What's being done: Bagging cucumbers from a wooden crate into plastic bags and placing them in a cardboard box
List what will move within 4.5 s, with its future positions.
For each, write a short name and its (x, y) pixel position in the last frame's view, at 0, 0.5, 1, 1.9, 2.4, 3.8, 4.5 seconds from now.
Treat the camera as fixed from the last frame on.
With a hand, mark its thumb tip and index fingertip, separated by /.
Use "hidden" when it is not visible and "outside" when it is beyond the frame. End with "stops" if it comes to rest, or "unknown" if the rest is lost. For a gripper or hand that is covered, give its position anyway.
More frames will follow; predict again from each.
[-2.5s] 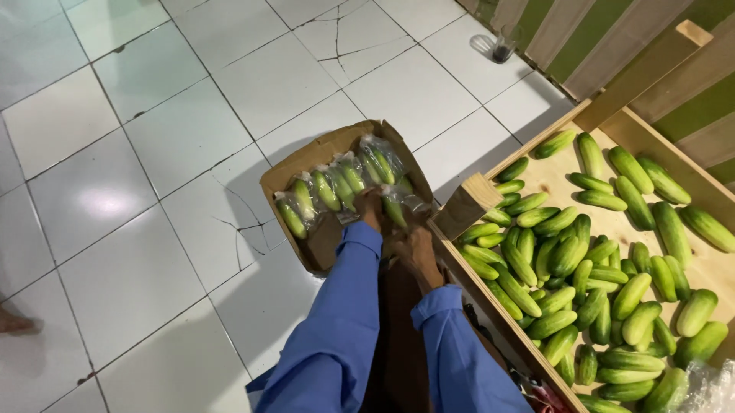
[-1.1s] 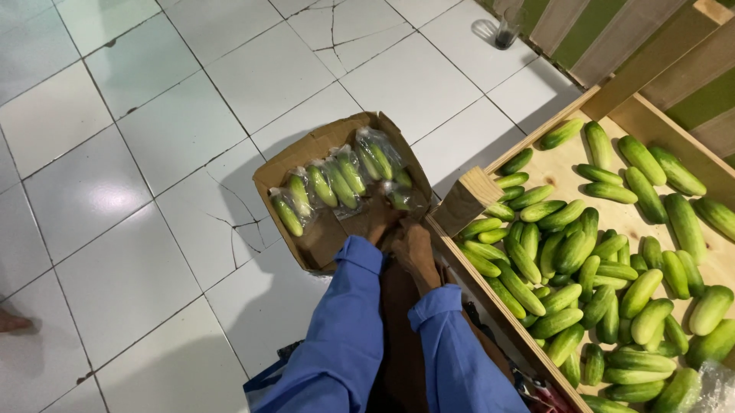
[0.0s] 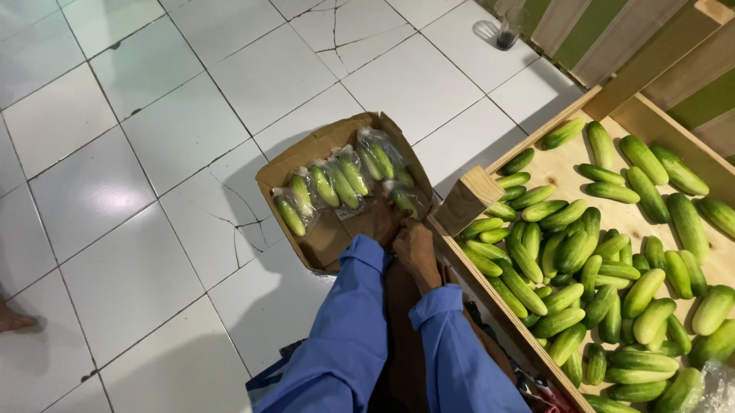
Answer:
green cucumber: hidden hidden hidden hidden hidden (568, 344) (576, 366)
colorful floral cloth: (540, 395) (540, 395) (540, 395) hidden hidden (537, 401) outside
left hand: (412, 207)/(397, 198) (408, 194)/(397, 190) (404, 212)/(407, 203) (552, 277)/(570, 247) (535, 278)/(560, 256) (574, 338)/(576, 319) (582, 353)/(589, 344)
right hand: (400, 237)/(401, 230) (393, 238)/(399, 225) (414, 232)/(411, 219) (558, 291)/(584, 264) (553, 282)/(559, 258) outside outside

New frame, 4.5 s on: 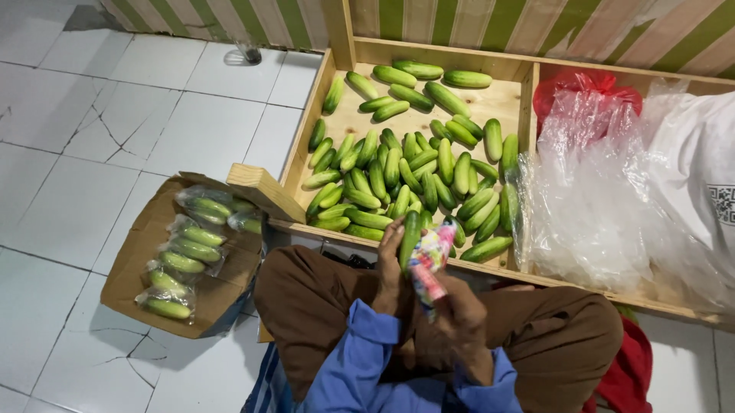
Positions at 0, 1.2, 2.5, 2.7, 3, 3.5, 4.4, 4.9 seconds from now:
green cucumber: (409, 240) (425, 271) (439, 243) (427, 240) (436, 234) (485, 230) (474, 212) (419, 212)
colorful floral cloth: (430, 259) (441, 255) (432, 297) (427, 292) (435, 303) (449, 292) stops
small clear plastic bag: hidden hidden hidden hidden hidden (526, 193) (506, 174) (450, 191)
left hand: (403, 229)/(408, 219) (425, 238)/(432, 233) (430, 229)/(456, 241) (415, 222)/(439, 236) (435, 216)/(435, 223) (494, 211)/(490, 219) (471, 195)/(491, 198) (414, 195)/(427, 190)
right hand: (422, 294)/(428, 278) (449, 254)/(451, 245) (429, 275)/(438, 279) (434, 274)/(448, 290) (461, 286)/(462, 291) (519, 237)/(525, 233) (537, 226)/(527, 212) (462, 235)/(475, 213)

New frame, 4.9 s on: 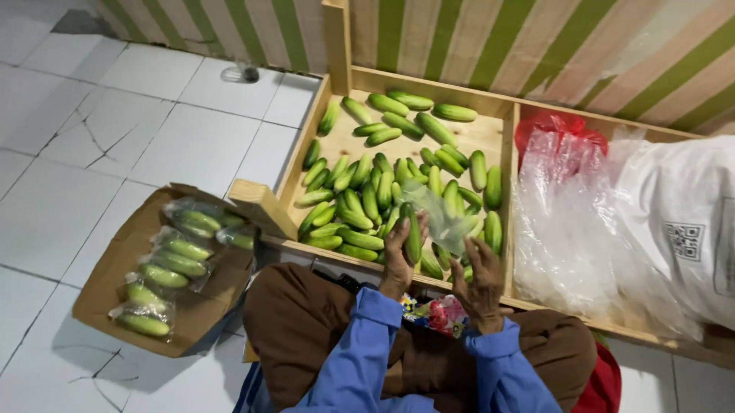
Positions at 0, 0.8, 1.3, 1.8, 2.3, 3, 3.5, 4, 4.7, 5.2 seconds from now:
green cucumber: (411, 234) (464, 249) (458, 251) (448, 265) (459, 263) (430, 257) (425, 253) (416, 258) stops
small clear plastic bag: (442, 216) (416, 230) (417, 239) (402, 236) (399, 234) (392, 238) (401, 247) (418, 255) (422, 251) (415, 250)
left hand: (407, 218)/(419, 214) (402, 233)/(405, 223) (423, 249)/(408, 239) (398, 256)/(401, 254) (399, 246)/(403, 243) (406, 243)/(411, 236) (419, 245)/(426, 243) (417, 242)/(419, 243) (421, 244)/(422, 248) (401, 236)/(409, 237)
right hand: (452, 258)/(465, 238) (448, 243)/(452, 230) (429, 251)/(440, 235) (422, 258)/(431, 245) (454, 258)/(455, 243) (423, 268)/(440, 251) (417, 267)/(437, 250) (435, 247)/(446, 247) (445, 243)/(442, 229) (437, 242)/(440, 235)

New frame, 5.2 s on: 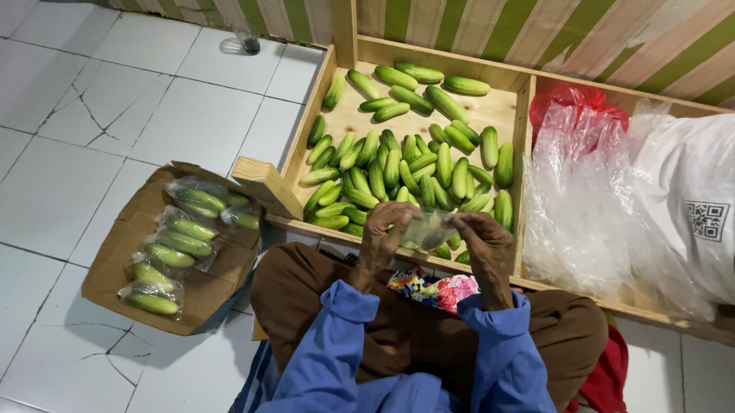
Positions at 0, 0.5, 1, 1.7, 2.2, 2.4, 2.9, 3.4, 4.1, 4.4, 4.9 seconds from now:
green cucumber: (428, 233) (427, 232) (430, 234) (413, 241) hidden hidden hidden (412, 264) (416, 273) (415, 264) (413, 253)
small clear plastic bag: (428, 229) (423, 228) (429, 232) (413, 237) (436, 236) (435, 235) (434, 245) (416, 261) (420, 269) (419, 260) (416, 250)
left hand: (414, 215)/(423, 216) (437, 230)/(427, 210) (436, 214)/(427, 211) (440, 227)/(432, 220) (437, 230)/(441, 227) (439, 228)/(447, 223) (444, 234)/(441, 221) (445, 240)/(448, 225) (444, 247)/(444, 244) (437, 238)/(438, 236) (439, 230)/(442, 229)
right hand: (452, 221)/(456, 214) (452, 225)/(455, 219) (447, 222)/(453, 212) (432, 235)/(437, 216) (447, 228)/(454, 223) (451, 231)/(455, 222) (448, 239)/(454, 233) (442, 252)/(445, 239) (460, 236)/(456, 232) (448, 247)/(450, 224) (437, 233)/(445, 224)

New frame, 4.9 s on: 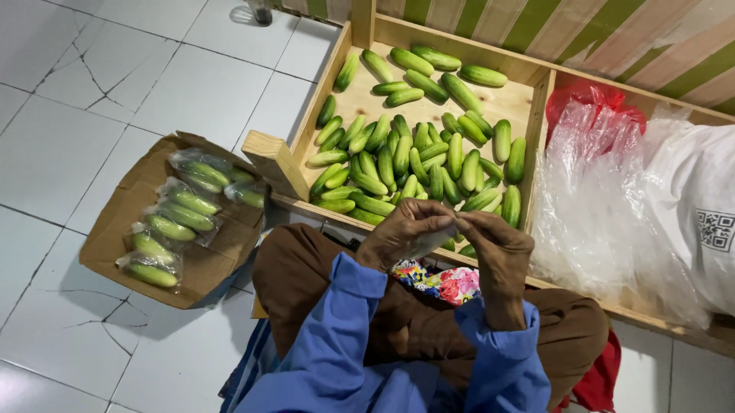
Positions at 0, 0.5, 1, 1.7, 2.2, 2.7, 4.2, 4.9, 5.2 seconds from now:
green cucumber: (425, 242) (424, 228) (428, 220) (406, 200) (415, 229) (416, 232) (406, 234) (356, 230) (331, 228)
small clear plastic bag: (428, 240) (429, 225) (428, 220) (406, 200) (415, 226) (416, 228) (405, 231) (391, 222) (380, 224)
left hand: (453, 220)/(456, 219) (451, 204)/(454, 191) (425, 233)/(441, 238) (413, 228)/(417, 230) (412, 212)/(421, 205) (415, 212)/(412, 207) (398, 220)/(402, 223) (391, 217)/(386, 207) (380, 216)/(381, 211)
right hand: (451, 223)/(460, 214) (453, 206)/(460, 196) (450, 316)/(443, 299) (425, 249)/(420, 242) (425, 222)/(422, 214) (422, 213)/(426, 209) (409, 219)/(412, 214) (393, 225)/(394, 217) (381, 221)/(380, 218)

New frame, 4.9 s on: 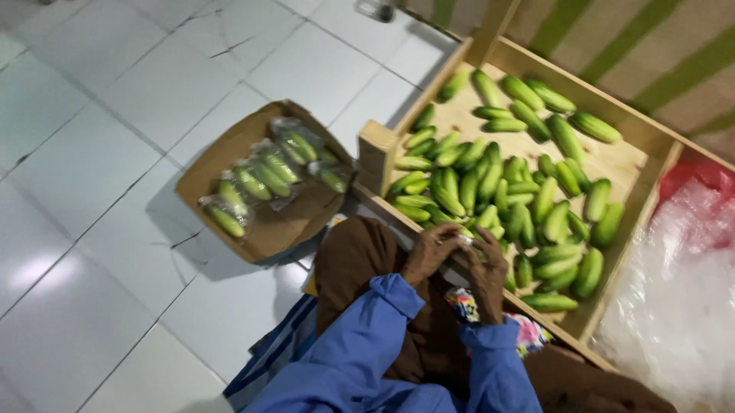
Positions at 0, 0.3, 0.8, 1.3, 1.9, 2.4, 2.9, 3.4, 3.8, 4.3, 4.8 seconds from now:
green cucumber: (432, 241) (415, 231) (383, 213) (297, 186) (288, 169) (280, 171) (273, 168) (270, 165) (280, 158) (286, 160) (286, 160)
small clear plastic bag: (463, 244) (460, 243) (382, 211) (296, 184) (287, 167) (279, 169) (272, 166) (270, 163) (280, 157) stops
left hand: (463, 240)/(460, 228) (460, 235)/(461, 231) (343, 202)/(348, 197) (261, 165)/(263, 167) (260, 140)/(257, 142) (255, 148)/(258, 149) (293, 157)/(280, 150) (297, 163)/(278, 151) (305, 174)/(302, 164) (394, 212)/(396, 209) (465, 215)/(468, 193)
right hand: (464, 248)/(468, 241) (458, 241)/(459, 238) (377, 230)/(390, 195) (324, 222)/(328, 192) (326, 232)/(320, 206) (316, 220)/(321, 212) (315, 221)/(321, 214) (318, 220)/(323, 214) (319, 221)/(321, 211) (365, 230)/(372, 212) (463, 241)/(464, 225)

